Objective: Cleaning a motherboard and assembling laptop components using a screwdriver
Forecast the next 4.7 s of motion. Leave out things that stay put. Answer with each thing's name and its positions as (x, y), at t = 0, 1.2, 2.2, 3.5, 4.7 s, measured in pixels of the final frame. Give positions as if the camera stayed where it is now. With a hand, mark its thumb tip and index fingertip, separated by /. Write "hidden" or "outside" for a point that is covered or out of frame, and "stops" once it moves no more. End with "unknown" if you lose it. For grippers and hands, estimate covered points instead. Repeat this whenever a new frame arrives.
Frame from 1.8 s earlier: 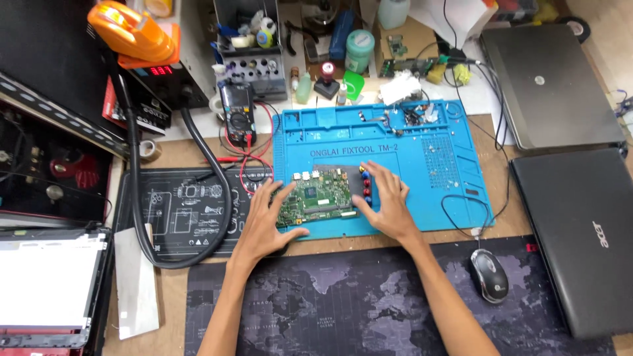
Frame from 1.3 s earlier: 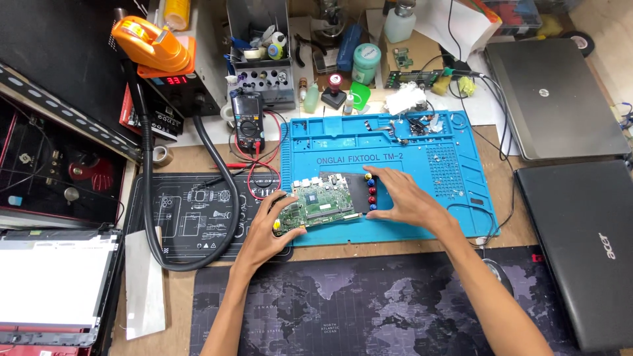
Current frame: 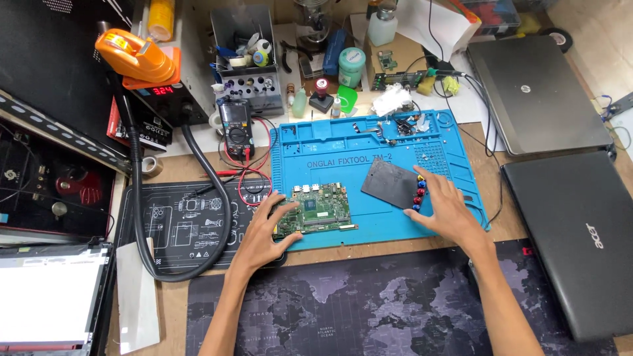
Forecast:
crumpled white tissue: (392, 100) (392, 100) (321, 170) (350, 190) (344, 195)
left hand: (303, 235)/(300, 204) (290, 190)/(292, 179) (295, 188)/(284, 161) (287, 200)/(284, 193) (288, 201)/(286, 195)
right hand: (406, 213)/(412, 166) (393, 125)/(387, 104) (330, 173)/(328, 170) (357, 202)/(349, 190) (356, 205)/(346, 203)

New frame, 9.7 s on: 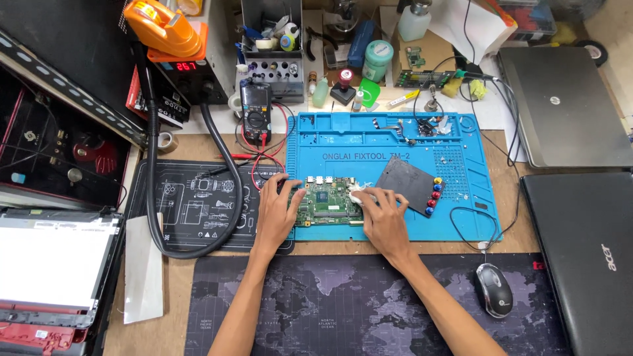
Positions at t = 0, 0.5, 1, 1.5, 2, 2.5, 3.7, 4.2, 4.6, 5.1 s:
crumpled white tissue: (356, 193) (357, 191) (376, 185) (361, 189) (290, 186) (272, 187) (271, 182) (277, 181) (299, 184) (340, 186)
purple toothbrush: hidden hidden hidden hidden hidden hidden (374, 106) (387, 195) (382, 203) (377, 205)
left hand: (302, 191)/(301, 186) (302, 190)/(301, 186) (301, 190)/(300, 186) (300, 189)/(300, 184) (288, 189)/(290, 182) (271, 182)/(267, 192) (278, 185)/(275, 177) (275, 187)/(278, 174) (292, 195)/(297, 177) (333, 198)/(342, 182)
right hand: (366, 202)/(353, 197) (364, 203)/(353, 194) (382, 192)/(372, 182) (371, 200)/(357, 194) (297, 190)/(296, 182) (219, 95)/(225, 72) (370, 120)/(396, 77) (389, 203)/(381, 189) (383, 212)/(373, 202) (381, 216)/(371, 210)

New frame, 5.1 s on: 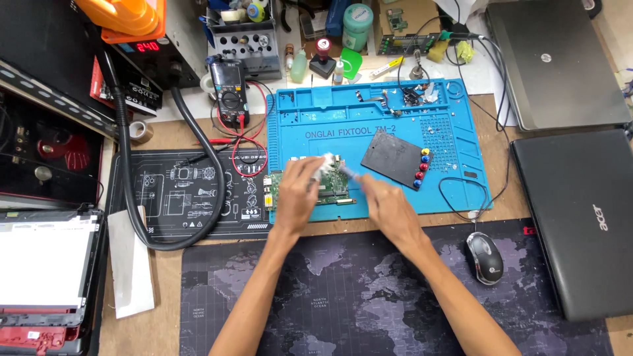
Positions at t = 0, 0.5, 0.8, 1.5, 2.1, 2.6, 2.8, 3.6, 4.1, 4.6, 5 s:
crumpled white tissue: (324, 165) (348, 171) (350, 165) (349, 174) (336, 166) (331, 172) (331, 169) (331, 167) (329, 170) (351, 172) (351, 176)
purple toothbrush: (362, 182) (378, 178) (378, 179) (378, 178) (377, 180) (361, 195) (362, 188) (361, 183) (360, 196) (370, 207) (369, 206)
left hand: (317, 178)/(326, 161) (338, 185)/(350, 179) (342, 174)/(349, 171) (344, 190)/(349, 187) (327, 178)/(337, 171) (321, 181)/(330, 172) (319, 181)/(330, 172) (318, 177)/(331, 170) (317, 177)/(331, 170) (338, 180)/(350, 174) (342, 184)/(348, 182)
right hand: (367, 193)/(357, 188) (378, 183)/(370, 173) (378, 184)/(370, 174) (378, 185)/(370, 173) (377, 186)/(370, 176) (362, 204)/(351, 198) (366, 198)/(356, 193) (363, 189)/(355, 186) (361, 203)/(352, 200) (369, 210)/(360, 207) (369, 209)/(360, 206)

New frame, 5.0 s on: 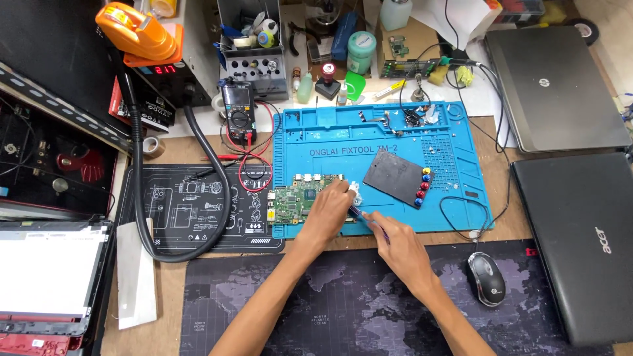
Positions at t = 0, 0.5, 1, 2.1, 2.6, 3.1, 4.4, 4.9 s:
crumpled white tissue: (354, 192) (355, 191) (356, 191) (331, 189) (330, 189) (330, 188) (353, 182) (347, 164)
purple toothbrush: (371, 222) (372, 223) (372, 222) (360, 217) (374, 196) (372, 194) (366, 220) (366, 220)
left hand: (345, 199)/(351, 197) (345, 199)/(349, 200) (344, 199)/(351, 199) (318, 196)/(328, 189) (317, 197)/(329, 190) (317, 196)/(328, 189) (341, 189)/(351, 187) (327, 169)/(347, 152)
right hand: (371, 225)/(362, 222) (370, 224)/(361, 221) (370, 223)/(362, 220) (362, 224)/(354, 218) (376, 203)/(366, 195) (373, 202)/(365, 198) (368, 226)/(357, 223) (367, 225)/(359, 218)

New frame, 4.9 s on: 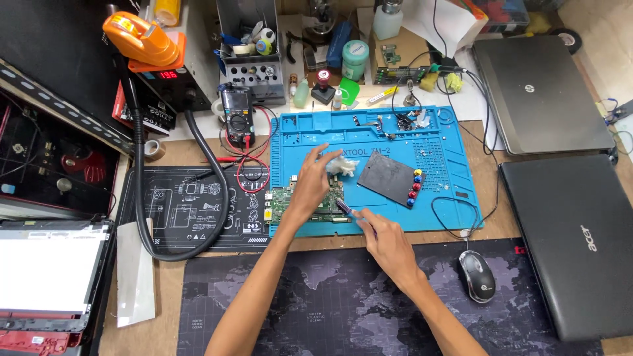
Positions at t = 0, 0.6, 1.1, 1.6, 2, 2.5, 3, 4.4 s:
purple toothbrush: (360, 219) (360, 217) (370, 211) (335, 145) (260, 65) (205, 46) (211, 56) hidden
left hand: (322, 170)/(341, 153) (347, 210)/(349, 203) (274, 180)/(279, 190) (250, 175)/(258, 189) (252, 175)/(255, 193) (252, 175)/(259, 189) (253, 175)/(260, 189) (262, 178)/(265, 190)
right hand: (361, 222)/(353, 217) (359, 223)/(348, 214) (363, 212)/(358, 203) (339, 133)/(362, 93) (267, 50)/(273, 28) (217, 48)/(213, 33) (227, 71)/(209, 70) (381, 200)/(406, 162)

